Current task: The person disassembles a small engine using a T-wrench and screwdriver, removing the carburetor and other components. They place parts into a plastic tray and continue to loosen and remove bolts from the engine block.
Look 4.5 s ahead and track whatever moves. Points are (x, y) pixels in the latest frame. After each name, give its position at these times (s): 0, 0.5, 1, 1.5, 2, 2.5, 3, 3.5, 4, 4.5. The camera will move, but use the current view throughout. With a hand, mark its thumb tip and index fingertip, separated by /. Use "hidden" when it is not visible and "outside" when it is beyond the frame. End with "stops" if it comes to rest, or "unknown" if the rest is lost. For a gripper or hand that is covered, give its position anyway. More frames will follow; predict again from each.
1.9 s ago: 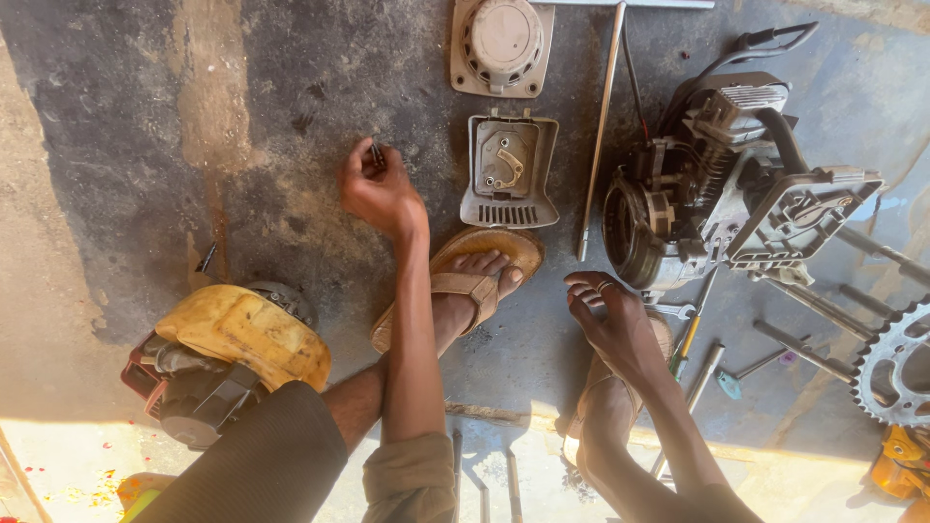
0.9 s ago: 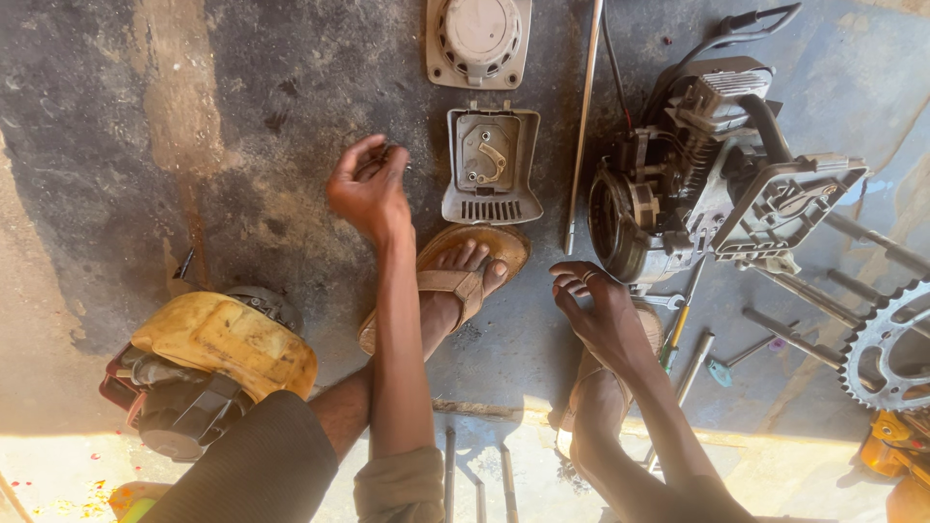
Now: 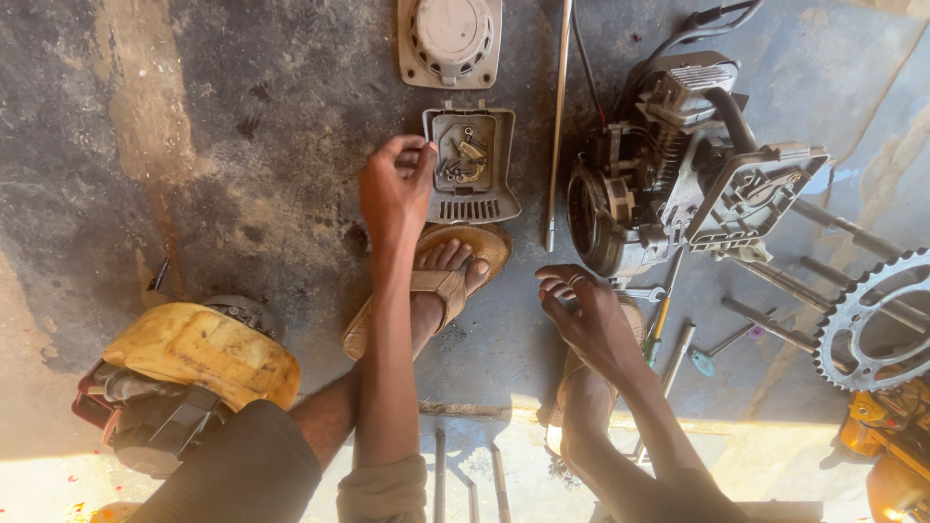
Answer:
grey vented plastic cover tray: (471, 164) (377, 136) (367, 141) stops
grey square air filter base: (756, 200) (756, 200) (755, 189) (815, 271) (626, 251) (420, 98) (282, 52) outside stops
small metal carburetor: hidden hidden hidden (766, 176) (766, 176) (768, 185) (808, 263) (711, 300) (480, 144) (480, 161)
small metal engine block: (651, 171) (651, 171) (681, 151) (711, 150) (716, 144) stops
left hand: (426, 151)/(418, 144) (358, 120)/(331, 87) (681, 282)/(694, 147) (695, 228)/(690, 141) (625, 218)/(630, 194) (395, 78)/(378, 65) (237, 56)/(232, 38) (544, 153)/(551, 139) (482, 168)/(465, 125) (469, 190)/(449, 135)
right hand: (546, 294)/(540, 271) (598, 304)/(592, 284) (695, 205)/(829, 116) (731, 274)/(867, 211) (647, 251)/(715, 193) (702, 198)/(808, 137) (744, 262)/(821, 229) (657, 320)/(718, 262) (626, 319)/(636, 285) (727, 206)/(752, 192)

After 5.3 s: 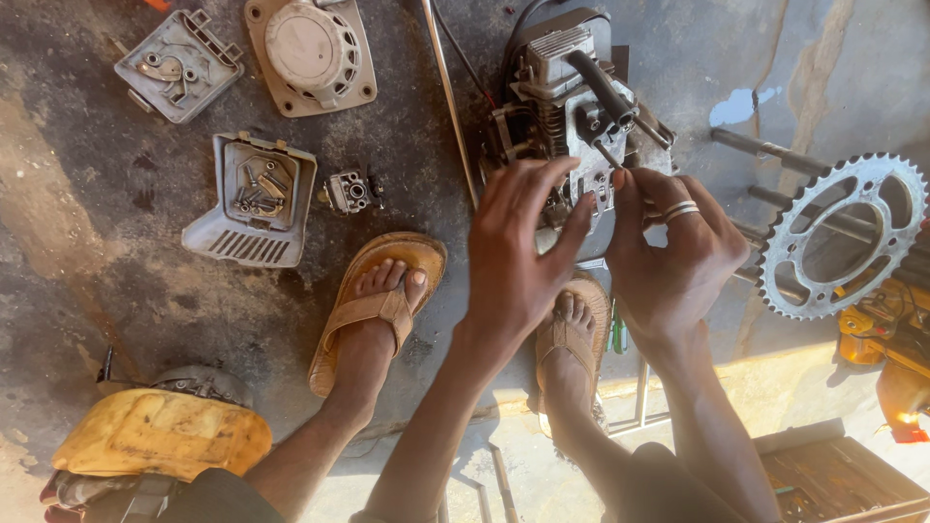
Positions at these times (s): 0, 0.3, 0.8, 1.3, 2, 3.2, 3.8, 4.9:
small metal engine block: (567, 131) (567, 131) (567, 131) (577, 129) (597, 162) (586, 142) (596, 162) (563, 157)
left hand: (584, 201)/(570, 168) (613, 179)/(617, 142) (607, 175)/(597, 144) (560, 185)/(526, 157) (548, 200)/(528, 131) (515, 141)/(494, 134) (517, 180)/(502, 168) (639, 217)/(645, 170)
right hand: (625, 172)/(629, 180) (646, 169)/(651, 169) (668, 152)/(675, 148) (628, 168)/(650, 128) (649, 261)/(650, 223) (649, 185)/(640, 144) (677, 179)/(651, 144) (576, 230)/(604, 198)

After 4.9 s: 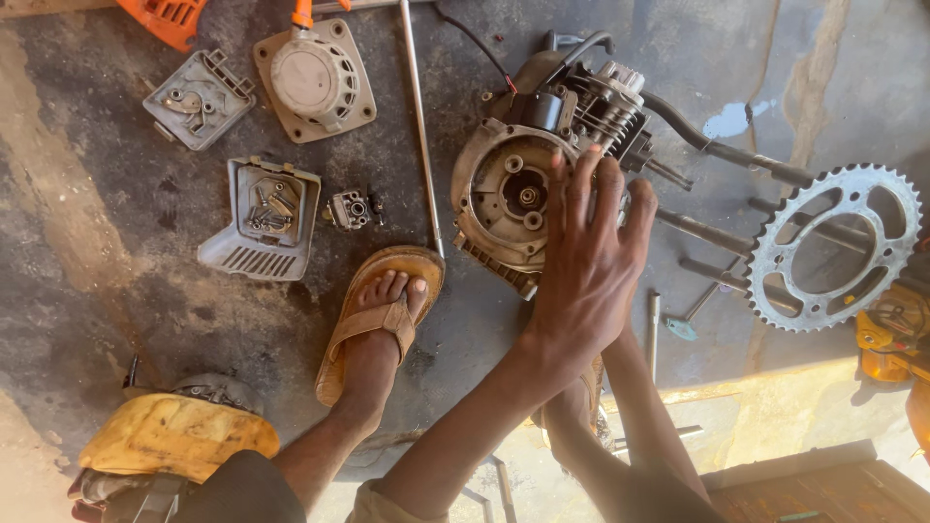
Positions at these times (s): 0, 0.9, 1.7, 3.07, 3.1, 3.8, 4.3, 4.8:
small metal engine block: (543, 174) (569, 161) (603, 183) (564, 251) (564, 251) (610, 305) (620, 304) (615, 296)
teal-handled T hex key: (695, 309) (695, 309) (695, 309) (695, 309) (695, 309) (729, 339) outside outside
shorter steel T socket wrench: (652, 349) (652, 349) (652, 349) (683, 394) (679, 389) (669, 424) stops
left hand: (629, 231)/(631, 185) (614, 249)/(518, 113) (661, 179)/(583, 94) (462, 158)/(471, 167) (459, 157)/(467, 167) (560, 280)/(558, 229) (552, 281)/(562, 223) (518, 268)/(573, 242)
right hand: (575, 243)/(605, 211) (595, 242)/(595, 224) (535, 258)/(548, 228) (646, 395)/(647, 381) (646, 393)/(647, 380) (661, 322)/(679, 302) (712, 435)/(662, 410) (693, 431)/(638, 404)

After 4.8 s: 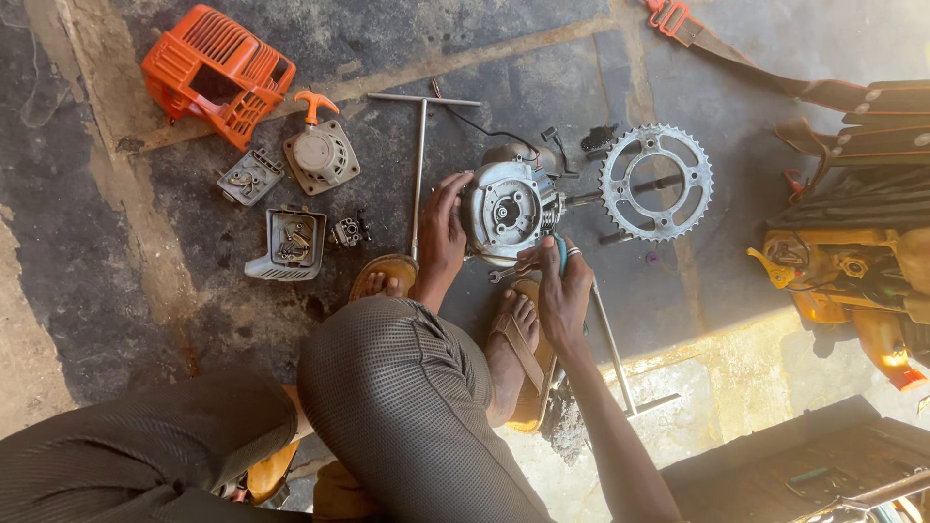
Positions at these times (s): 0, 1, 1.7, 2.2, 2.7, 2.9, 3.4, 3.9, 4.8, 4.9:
small metal engine block: (507, 208) (504, 200) (503, 196) (498, 196) (494, 197) (497, 195) (508, 184) (512, 180) (517, 140) (517, 138)
teal-handled T hex key: (558, 251) hidden hidden hidden (471, 239) (473, 237) (481, 232) (509, 215) stops
left hand: (451, 210)/(468, 172) (454, 185)/(453, 181) (523, 187)/(499, 148) (520, 183)/(502, 149) (509, 184)/(505, 151) (509, 184)/(505, 153) (504, 179)/(501, 148) (524, 181)/(507, 147) (541, 211)/(533, 134) (543, 216)/(533, 141)
right hand: (549, 237)/(530, 254) (523, 242)/(535, 232) (493, 252)/(495, 252) (495, 250)/(503, 246) (496, 278)/(498, 265) (499, 288)/(500, 268) (503, 282)/(493, 262) (505, 251)/(505, 244) (460, 239)/(485, 218) (467, 240)/(487, 218)

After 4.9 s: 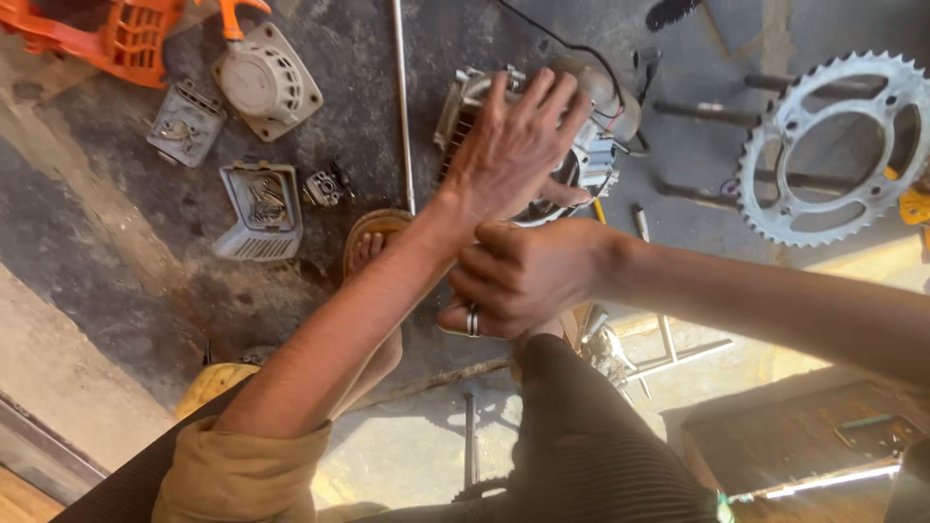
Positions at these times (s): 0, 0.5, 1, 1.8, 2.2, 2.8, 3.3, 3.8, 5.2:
small metal engine block: (538, 142) (559, 204) (516, 250) stops
teal-handled T hex key: (517, 314) (518, 304) (508, 307) (490, 314) (490, 300) (478, 283) (477, 249) (464, 295) (457, 311)
left hand: (584, 208)/(570, 88) (556, 124)/(569, 115) (501, 257)/(503, 252) (468, 245)/(473, 236) (472, 222)/(494, 210) (477, 253)/(465, 254) (467, 235)/(492, 222) (472, 252)/(462, 256) (473, 256)/(469, 251)
right hand: (465, 321)/(493, 288) (508, 332)/(474, 264) (549, 355)/(491, 335) (530, 451)/(527, 394) (527, 451)/(516, 393) (494, 355)/(543, 324) (525, 318)/(487, 302) (478, 332)/(539, 328) (477, 369)/(490, 306)

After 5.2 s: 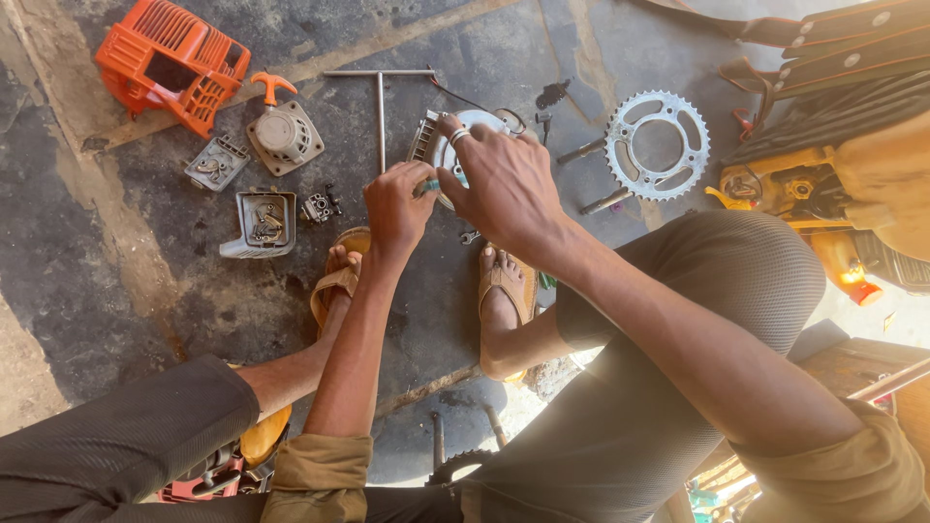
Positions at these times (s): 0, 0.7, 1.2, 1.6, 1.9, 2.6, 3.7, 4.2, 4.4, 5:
teal-handled T hex key: (429, 186) (442, 180) (434, 176) (443, 174) (440, 177) (425, 145) (406, 129) (447, 290) (452, 328) (443, 322)
left hand: (439, 182)/(436, 171) (439, 180)/(446, 176) (445, 179)/(449, 168) (437, 179)/(438, 163) (416, 191)/(418, 176) (394, 181)/(395, 171) (468, 178)/(476, 148) (429, 301)/(434, 303) (431, 326)/(432, 322) (475, 199)/(476, 196)
right hand: (443, 171)/(451, 122) (467, 195)/(443, 189) (449, 169)/(452, 131) (445, 187)/(449, 138) (461, 191)/(444, 169) (459, 163)/(445, 139) (464, 125)/(474, 103) (636, 142)/(620, 143) (568, 210)/(560, 210) (568, 238)/(563, 232)

